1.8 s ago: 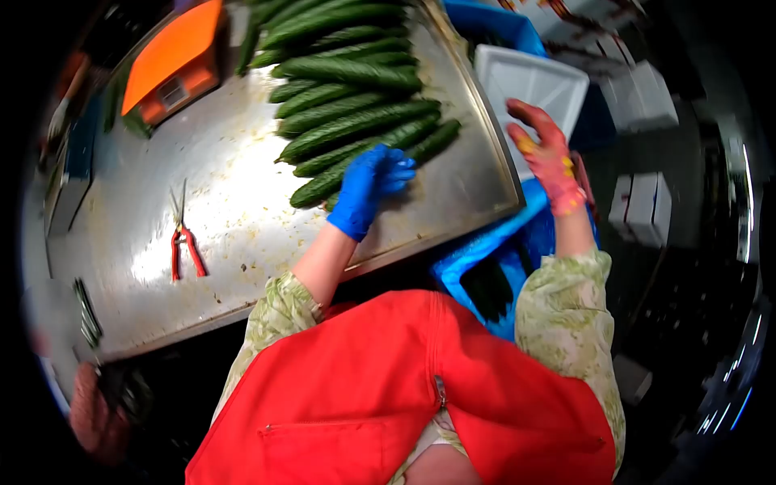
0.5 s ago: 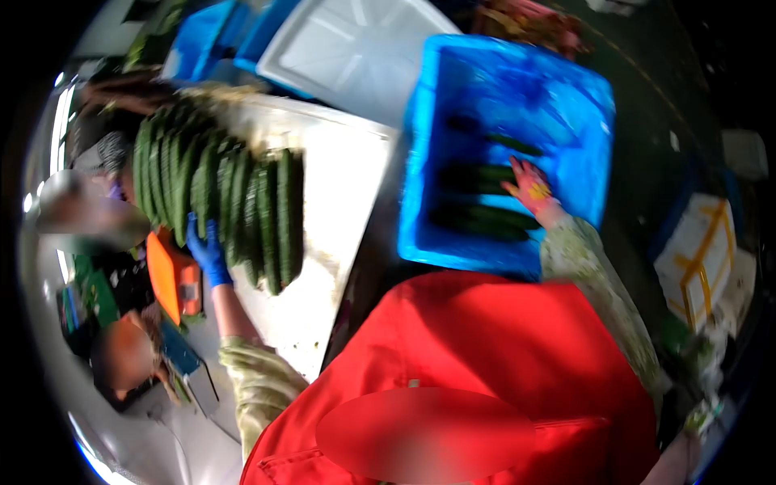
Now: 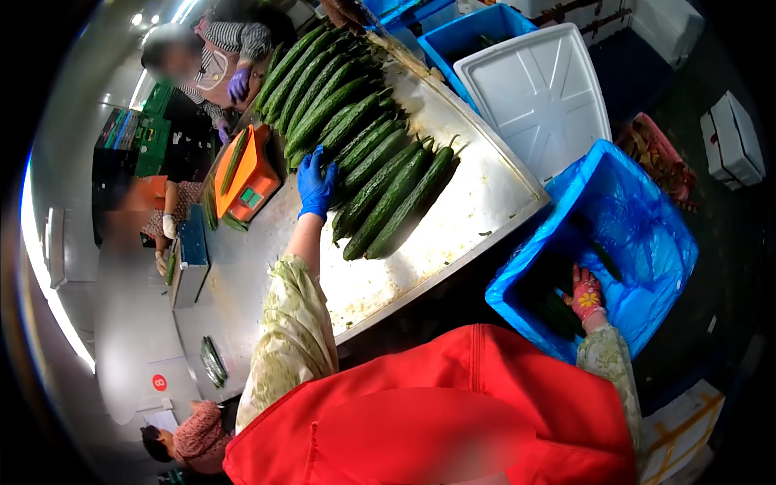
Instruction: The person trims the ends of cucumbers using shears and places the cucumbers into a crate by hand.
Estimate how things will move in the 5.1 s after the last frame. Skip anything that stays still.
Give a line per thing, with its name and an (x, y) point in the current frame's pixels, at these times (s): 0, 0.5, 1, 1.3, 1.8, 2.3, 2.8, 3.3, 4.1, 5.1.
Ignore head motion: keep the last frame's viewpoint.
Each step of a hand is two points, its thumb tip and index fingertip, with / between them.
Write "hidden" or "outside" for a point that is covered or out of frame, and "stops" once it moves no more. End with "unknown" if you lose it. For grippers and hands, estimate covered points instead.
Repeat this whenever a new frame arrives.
pair of green cucumbers: (560, 303) (594, 273) (347, 175) (340, 169) (349, 155) stops
pair of green cucumbers: (546, 318) (546, 318) (546, 318) (546, 318) (546, 318) (533, 293) (555, 307) (586, 287) (360, 184) (384, 209)
single green cucumber: (604, 259) (604, 259) (604, 259) (604, 259) (604, 259) (604, 259) (604, 259) hidden hidden (582, 259)
left hand: (334, 165)/(320, 147) (314, 240)/(298, 225) (308, 270)/(296, 256) (308, 281)/(299, 269) (375, 267)/(375, 251) (449, 293)/(459, 276) (459, 297)/(468, 278) (438, 293)/(444, 272) (349, 278)/(345, 260) (403, 251)/(413, 233)
right hand: (564, 298)/(577, 263) (585, 308)/(611, 264) (367, 183)/(325, 149) (344, 164)/(319, 135) (586, 298)/(598, 275) (545, 317)/(552, 284) (521, 282)/(526, 269) (575, 280)/(595, 248) (314, 230)/(287, 211) (573, 285)/(589, 279)

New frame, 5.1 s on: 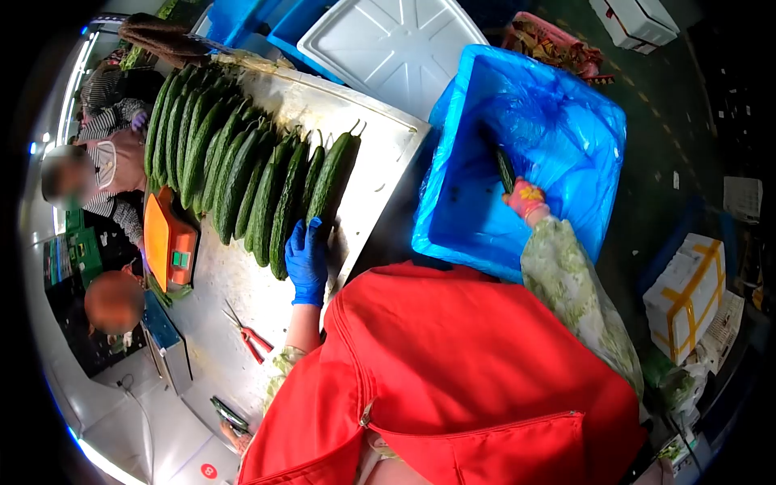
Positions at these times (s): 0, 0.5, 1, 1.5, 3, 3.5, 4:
single green cucumber: (504, 169) (524, 187) (429, 242) (255, 197) (262, 199) stops
left hand: (316, 241)/(315, 221) (321, 253)/(311, 233) (350, 259)/(345, 239) (247, 225)/(227, 204) (278, 290)/(268, 283) (279, 281)/(260, 278) (259, 329)/(247, 333)
right hand: (506, 197)/(520, 184) (533, 210)/(531, 205) (450, 287)/(437, 249) (340, 191)/(337, 175) (311, 174)/(303, 151) (340, 160)/(337, 140) (357, 158)/(358, 137)

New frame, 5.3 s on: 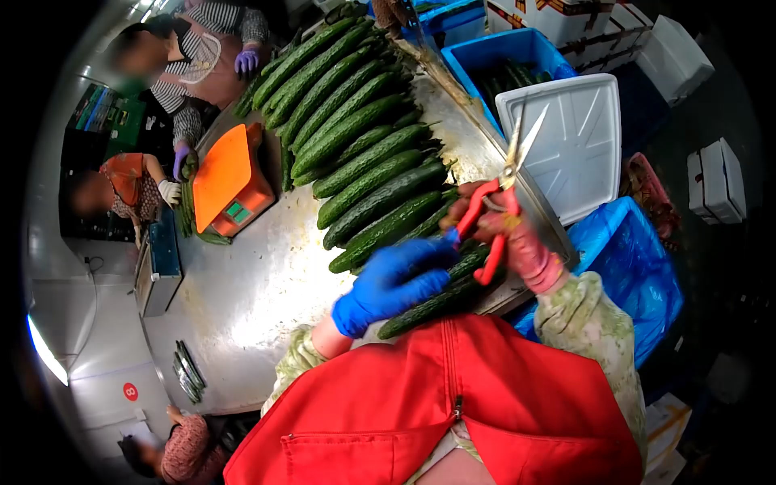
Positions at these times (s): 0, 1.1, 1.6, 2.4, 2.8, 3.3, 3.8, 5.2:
red-handled shears: (506, 186) (445, 187) (447, 184) (458, 170) (455, 163) (468, 164) (458, 166) (515, 177)
left hand: (436, 275)/(443, 242) (372, 184)/(365, 165) unknown
right hand: (483, 217)/(463, 193) (431, 183)/(454, 206) (433, 182)/(456, 204) (440, 168)/(460, 189) (443, 165)/(462, 183) (456, 169)/(490, 189) (449, 174)/(480, 185) (510, 186)/(519, 206)

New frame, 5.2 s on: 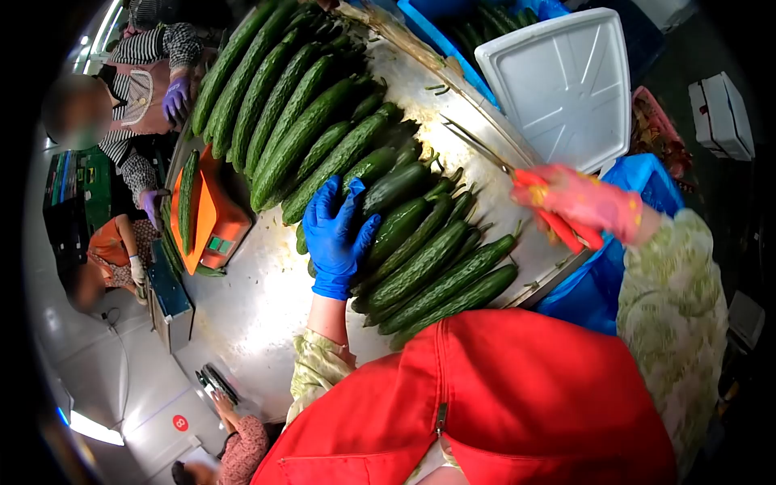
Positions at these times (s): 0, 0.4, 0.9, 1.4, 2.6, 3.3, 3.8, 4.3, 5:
red-handled shears: (518, 178) (486, 224) (512, 207) (493, 202) (476, 263) (507, 207) (500, 212) (519, 250) (513, 237)
left hand: (376, 218)/(358, 185) (372, 218)/(359, 186) (376, 217)/(361, 186) (376, 217)/(361, 186) (397, 244)/(388, 211) (396, 244)/(385, 210) unknown
right hand: (513, 196)/(526, 212) (480, 243)/(489, 249) (502, 225)/(522, 235) (489, 220)/(511, 231) (472, 291)/(468, 277) (497, 219)/(530, 235) (487, 223)/(523, 237) (513, 262)/(533, 284) (506, 257)/(523, 259)

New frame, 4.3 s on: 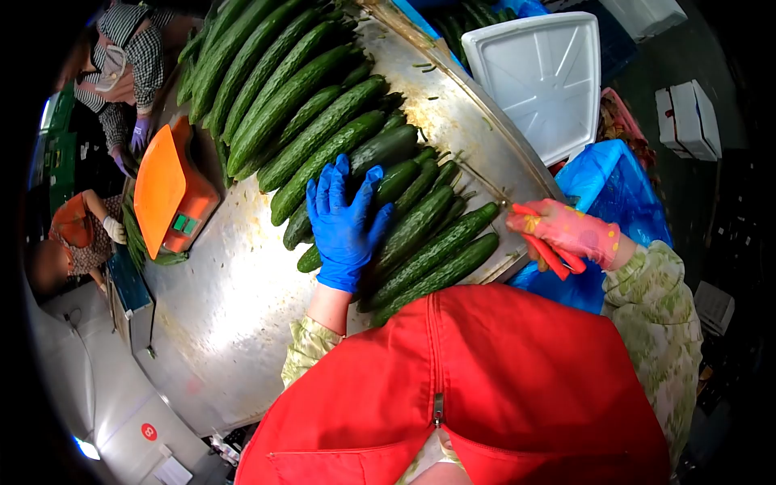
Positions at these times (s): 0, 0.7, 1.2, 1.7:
right hand: (507, 217)/(524, 242) (498, 216)/(510, 222) (500, 215)/(512, 222) (518, 228)/(533, 225)

